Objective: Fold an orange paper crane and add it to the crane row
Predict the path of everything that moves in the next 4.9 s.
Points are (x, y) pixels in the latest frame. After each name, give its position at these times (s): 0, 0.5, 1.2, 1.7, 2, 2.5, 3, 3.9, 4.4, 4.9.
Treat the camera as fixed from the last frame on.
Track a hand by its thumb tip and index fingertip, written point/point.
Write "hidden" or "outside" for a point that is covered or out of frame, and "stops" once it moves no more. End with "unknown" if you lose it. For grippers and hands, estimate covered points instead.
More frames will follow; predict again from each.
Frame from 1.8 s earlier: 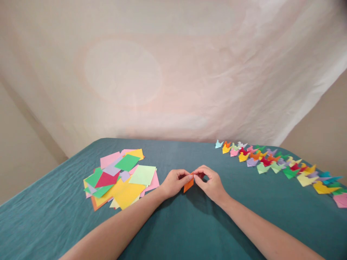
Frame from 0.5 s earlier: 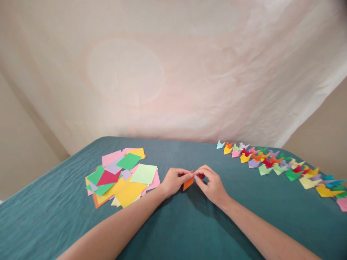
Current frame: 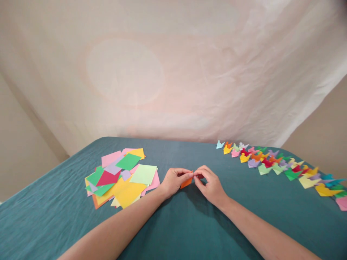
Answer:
orange folded origami paper: (187, 182) (187, 182) (187, 182) (191, 180) (190, 181) (190, 180) (191, 178) (193, 177) (194, 180) (193, 180)
left hand: (193, 175)/(194, 176) (194, 173)/(194, 176) (193, 171)/(193, 175) (194, 173)/(194, 173) (194, 172)/(193, 175) (192, 171)/(194, 174) (193, 175)/(191, 171) (192, 177)/(191, 169) (188, 180)/(196, 179) (187, 183)/(196, 182)

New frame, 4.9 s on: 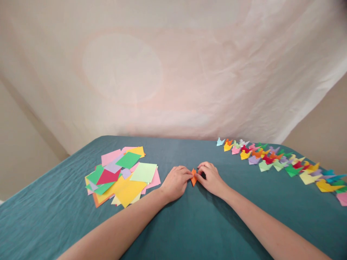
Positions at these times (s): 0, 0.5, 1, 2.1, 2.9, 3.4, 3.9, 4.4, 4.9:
left hand: (187, 181)/(196, 180) (187, 185)/(197, 184) (184, 187)/(196, 188) (193, 182)/(196, 181) (192, 176)/(191, 178) stops
right hand: (196, 174)/(199, 177) (196, 175)/(199, 176) (195, 177)/(199, 176) (198, 181)/(194, 181) (197, 176)/(198, 179) stops

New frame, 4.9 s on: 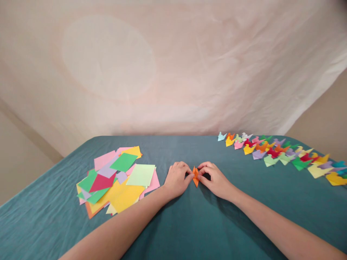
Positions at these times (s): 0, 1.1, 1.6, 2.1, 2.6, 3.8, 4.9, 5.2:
left hand: (194, 175)/(192, 177) (195, 176)/(193, 175) (196, 182)/(197, 179) (199, 187)/(200, 176) (198, 189)/(199, 176) (197, 190)/(197, 175) (193, 182)/(198, 172) (194, 182)/(197, 171)

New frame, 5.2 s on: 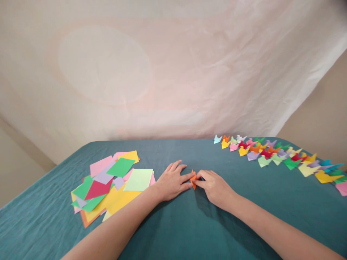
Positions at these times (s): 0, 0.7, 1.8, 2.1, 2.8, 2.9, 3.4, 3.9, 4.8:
left hand: (191, 185)/(195, 174) (195, 196)/(195, 178) (196, 196)/(194, 180) (195, 193)/(194, 181) (194, 191)/(193, 182) (194, 191)/(193, 181) (194, 191)/(193, 182) (194, 191)/(193, 182) (189, 180)/(192, 181)
right hand: (199, 185)/(193, 185) (199, 187)/(193, 185) (202, 185)/(196, 186) (202, 185)/(197, 185) (202, 183)/(192, 178) (203, 182)/(192, 177) (202, 180)/(192, 174) (206, 179)/(194, 175) (199, 179)/(200, 179)

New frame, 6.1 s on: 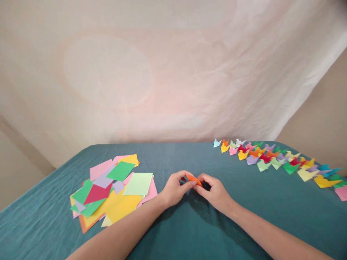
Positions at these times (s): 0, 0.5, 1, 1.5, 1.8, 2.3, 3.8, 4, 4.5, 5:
left hand: (196, 182)/(196, 182) (195, 185)/(195, 177) (192, 184)/(193, 184) (192, 188)/(193, 189) (193, 188)/(193, 188) (193, 183)/(192, 187) (197, 204)/(198, 186) stops
right hand: (196, 186)/(197, 188) (204, 183)/(199, 183) (199, 186)/(197, 187) (199, 188)/(199, 190) (199, 187)/(197, 189) (199, 184)/(199, 189) (202, 185)/(197, 185) (206, 189)/(196, 189) (205, 192)/(195, 190) (204, 192)/(198, 192)

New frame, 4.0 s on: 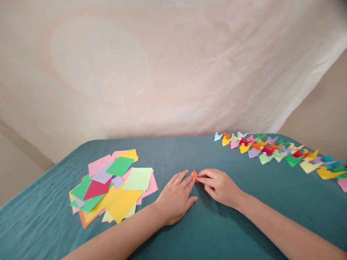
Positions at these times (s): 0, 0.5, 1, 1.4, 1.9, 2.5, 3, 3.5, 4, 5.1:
left hand: (198, 198)/(198, 181) (199, 199)/(198, 180) (200, 199)/(197, 181) (198, 198)/(197, 181) (196, 194)/(197, 182) (195, 193)/(196, 182) (193, 192)/(196, 182) stops
right hand: (206, 183)/(196, 183) (206, 185)/(196, 184) (205, 186)/(199, 185) (203, 185)/(198, 184) (203, 185)/(197, 183) (201, 184)/(196, 181) (199, 186)/(193, 180) (200, 181)/(193, 177) (201, 180)/(192, 174) (198, 180)/(193, 177)

